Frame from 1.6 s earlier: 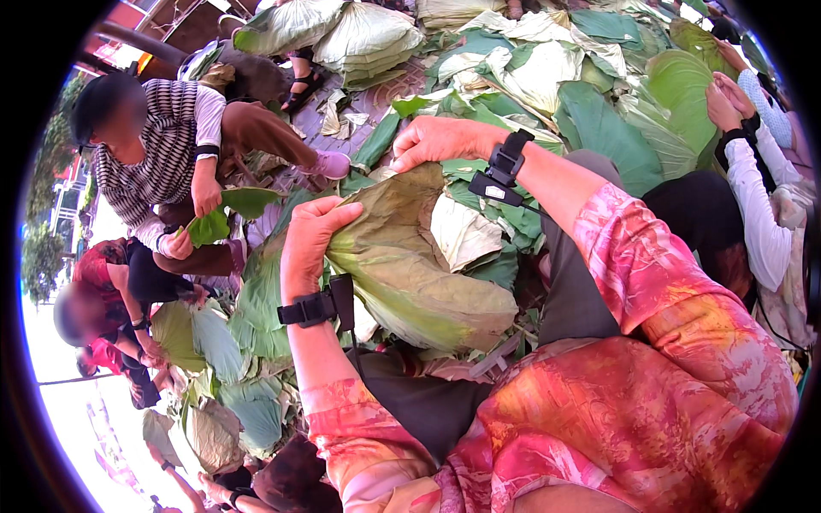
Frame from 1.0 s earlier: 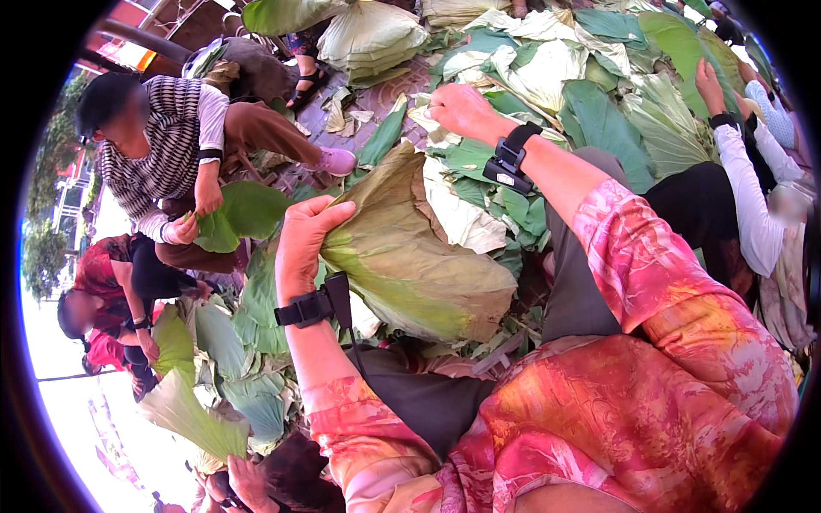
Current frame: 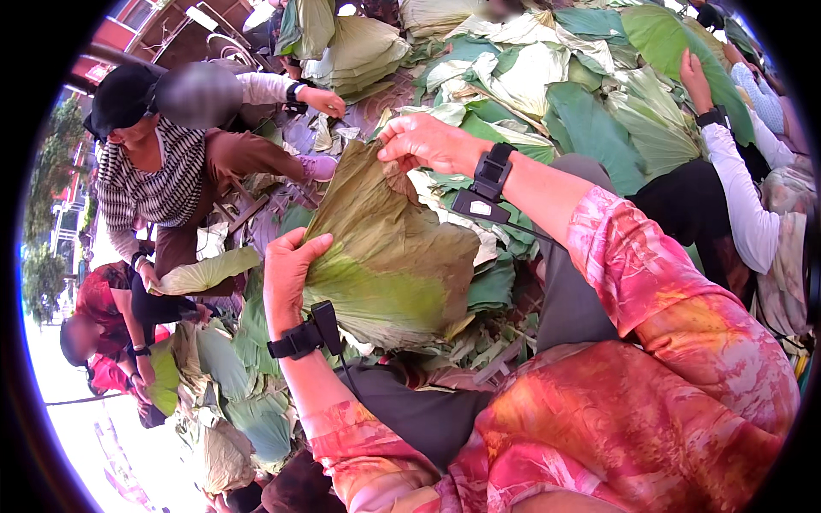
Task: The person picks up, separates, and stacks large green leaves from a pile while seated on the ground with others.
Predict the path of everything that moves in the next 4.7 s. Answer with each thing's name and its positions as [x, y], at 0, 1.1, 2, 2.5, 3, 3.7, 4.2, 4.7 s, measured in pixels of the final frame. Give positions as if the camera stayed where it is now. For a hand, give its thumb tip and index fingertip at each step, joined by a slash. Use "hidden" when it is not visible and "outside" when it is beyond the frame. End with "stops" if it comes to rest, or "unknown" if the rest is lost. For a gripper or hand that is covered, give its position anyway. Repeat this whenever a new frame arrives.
brown and green withered lotus leaf: [389, 254] [387, 241] [382, 243] [401, 243] [381, 245] [371, 255] [356, 237] [348, 236]
left hand: [331, 237]/[329, 234] [326, 232]/[328, 225] [321, 231]/[323, 222] [337, 238]/[341, 232] [308, 233]/[311, 228] [279, 242]/[283, 230] [274, 240]/[273, 230] [256, 234]/[255, 231]
right hand: [383, 153]/[383, 146] [381, 124]/[380, 136] [381, 116]/[379, 128] [373, 137]/[377, 145] [384, 138]/[384, 137] [367, 181]/[373, 195] [372, 128]/[380, 141] [381, 120]/[379, 149]

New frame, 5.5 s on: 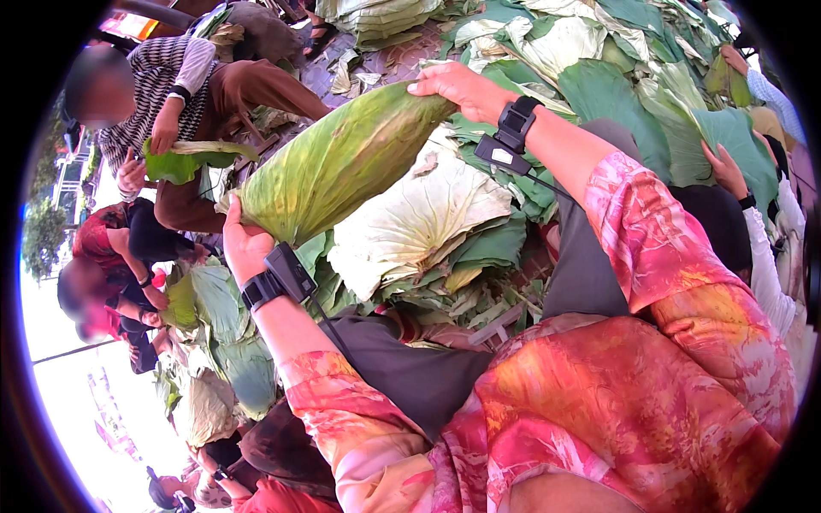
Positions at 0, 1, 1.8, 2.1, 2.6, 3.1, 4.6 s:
brown and green withered lotus leaf: [340, 160] [257, 184] [421, 190] [429, 199] stops
broad pale folded lotus leaf: hidden hidden hidden hidden hidden [551, 111] [329, 109]
fresh green lotus leaf: hidden hidden [501, 117] [501, 117] [501, 117] [491, 107] [537, 95]
left hand: [233, 194]/[249, 187] [315, 158]/[314, 158] [434, 215]/[424, 210] [408, 188]/[397, 182] [387, 179]/[379, 172] [390, 179]/[383, 172] [307, 165]/[302, 144]
right hand: [411, 86]/[410, 89] [403, 86]/[407, 96] [466, 42]/[469, 51] [506, 73]/[511, 75] [526, 132]/[533, 130] [519, 117]/[525, 121] [419, 43]/[409, 45]

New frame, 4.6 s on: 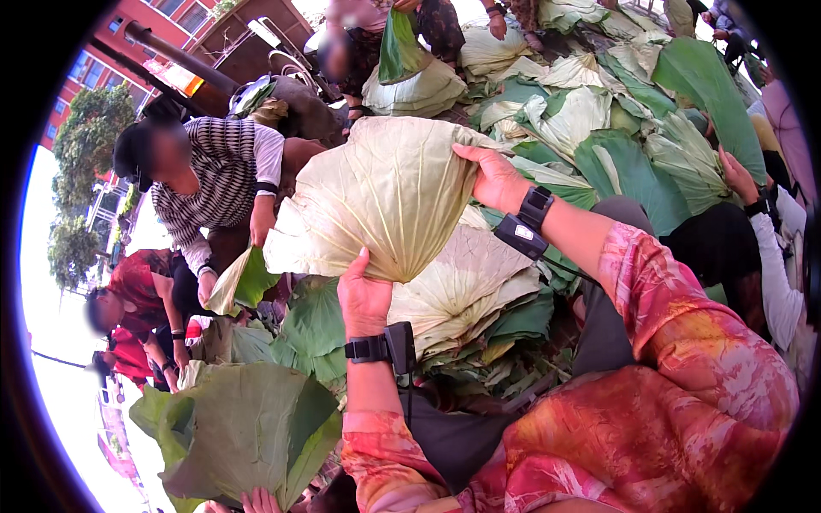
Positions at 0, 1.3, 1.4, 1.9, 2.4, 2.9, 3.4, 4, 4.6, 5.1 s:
broad pale folded lotus leaf: [378, 199] [355, 225] [356, 227] [388, 229] [385, 240] [348, 366] outside [433, 472] [428, 482] [428, 482]
left hand: [364, 251]/[358, 231] [325, 266]/[309, 246] [331, 268]/[314, 246] [347, 273]/[349, 269] [323, 291]/[324, 280] [308, 419]/[282, 404] outside [425, 510]/[421, 511] [352, 467]/[346, 463] [331, 303]/[332, 293]
right hand: [455, 145]/[446, 145] [472, 171]/[469, 174] [463, 169]/[457, 178] [449, 179]/[435, 177] [442, 164]/[431, 168] [438, 217]/[442, 226] [448, 209]/[454, 219] [450, 225]/[455, 234] [467, 223]/[473, 229] [497, 222]/[507, 229]

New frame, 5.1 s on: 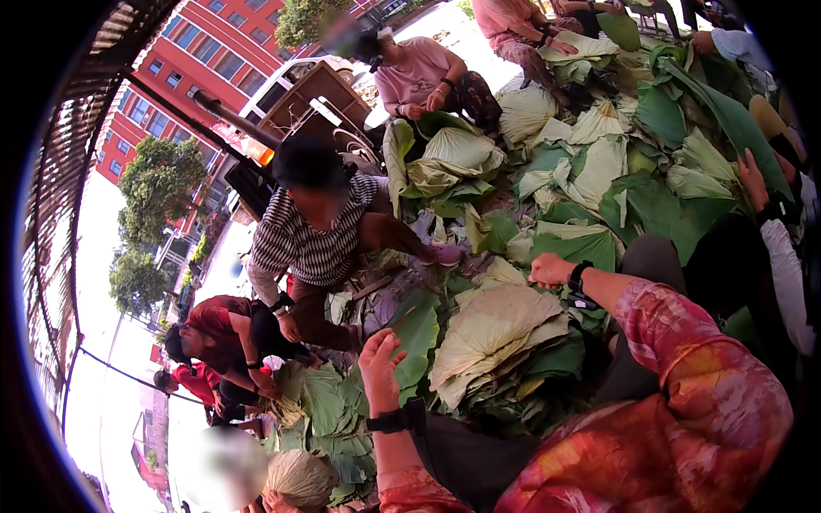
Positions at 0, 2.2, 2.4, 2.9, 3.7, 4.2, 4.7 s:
pale fan-shaped lotus leaf: hidden [411, 300] [414, 299] [342, 400] [479, 501] [455, 510] [455, 510]
left hand: [390, 338]/[391, 332] [409, 320]/[405, 308] [408, 318]/[404, 306] [313, 418]/[299, 407] outside [370, 356]/[374, 345] [448, 306]/[455, 300]
right hand: [530, 278]/[539, 283] [497, 303]/[496, 299] [498, 301]/[499, 298] [495, 308]/[491, 304] [534, 298]/[535, 296] [581, 232]/[587, 231] [618, 259]/[622, 262]

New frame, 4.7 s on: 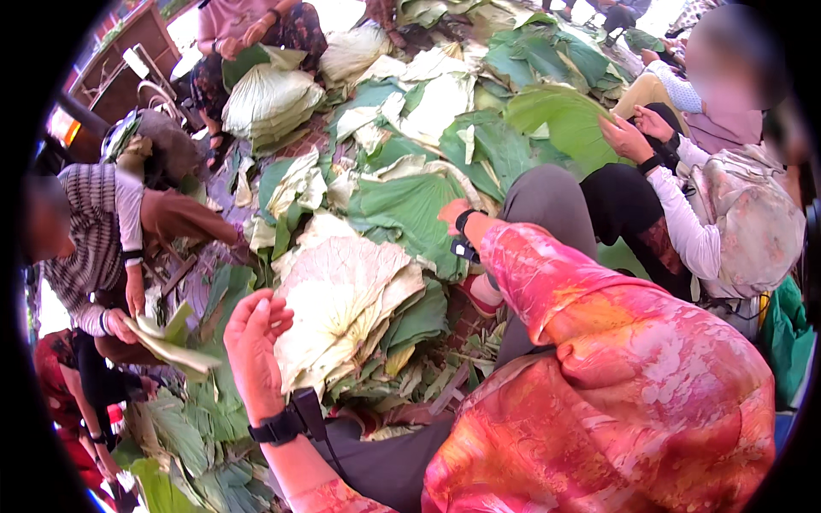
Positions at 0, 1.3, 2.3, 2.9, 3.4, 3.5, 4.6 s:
pale creased lotus leaf: hidden [231, 283] [232, 268] [210, 313] outside outside hidden
left hand: [261, 302]/[267, 291] [233, 309]/[226, 295] [231, 336]/[212, 318] [186, 380]/[163, 372] outside outside [236, 326]/[237, 317]
right hand: [441, 209]/[446, 211] [300, 230]/[289, 225] [302, 147]/[289, 151] [302, 177]/[294, 183] [310, 186]/[303, 191] [313, 196]/[308, 199] [417, 202]/[420, 197]

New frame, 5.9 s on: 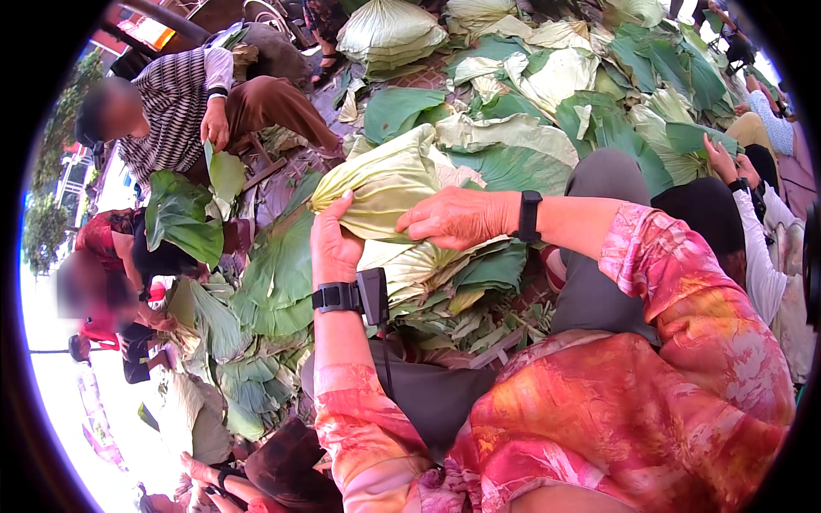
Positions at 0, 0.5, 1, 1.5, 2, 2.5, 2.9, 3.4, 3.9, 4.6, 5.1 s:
pale yellow-green lotus leaf: [382, 186] [335, 195] [371, 208] [376, 201] [289, 226] [326, 399] [397, 427] hidden hidden hidden hidden
pale veined lotus leaf: [507, 133] [507, 133] [507, 133] [507, 133] [507, 133] [507, 133] [507, 133] [507, 133] [507, 133] [493, 157] [458, 197]
left hand: [349, 192]/[345, 179] [271, 213]/[279, 196] [296, 214]/[299, 195] [283, 213]/[280, 201] [208, 264]/[218, 246] [337, 460]/[330, 454] [406, 474]/[401, 478] [234, 331]/[227, 315] [353, 200]/[351, 197] [370, 183]/[363, 178] [399, 163]/[391, 148]
right hand: [437, 239]/[421, 236] [434, 246]/[434, 235] [407, 142]/[398, 155] [431, 99]/[429, 94] [453, 90]/[450, 88] [465, 122]/[459, 123] [464, 140]/[460, 140] [506, 179]/[503, 175] [522, 226]/[517, 216] [505, 137]/[505, 132] [455, 112]/[442, 112]

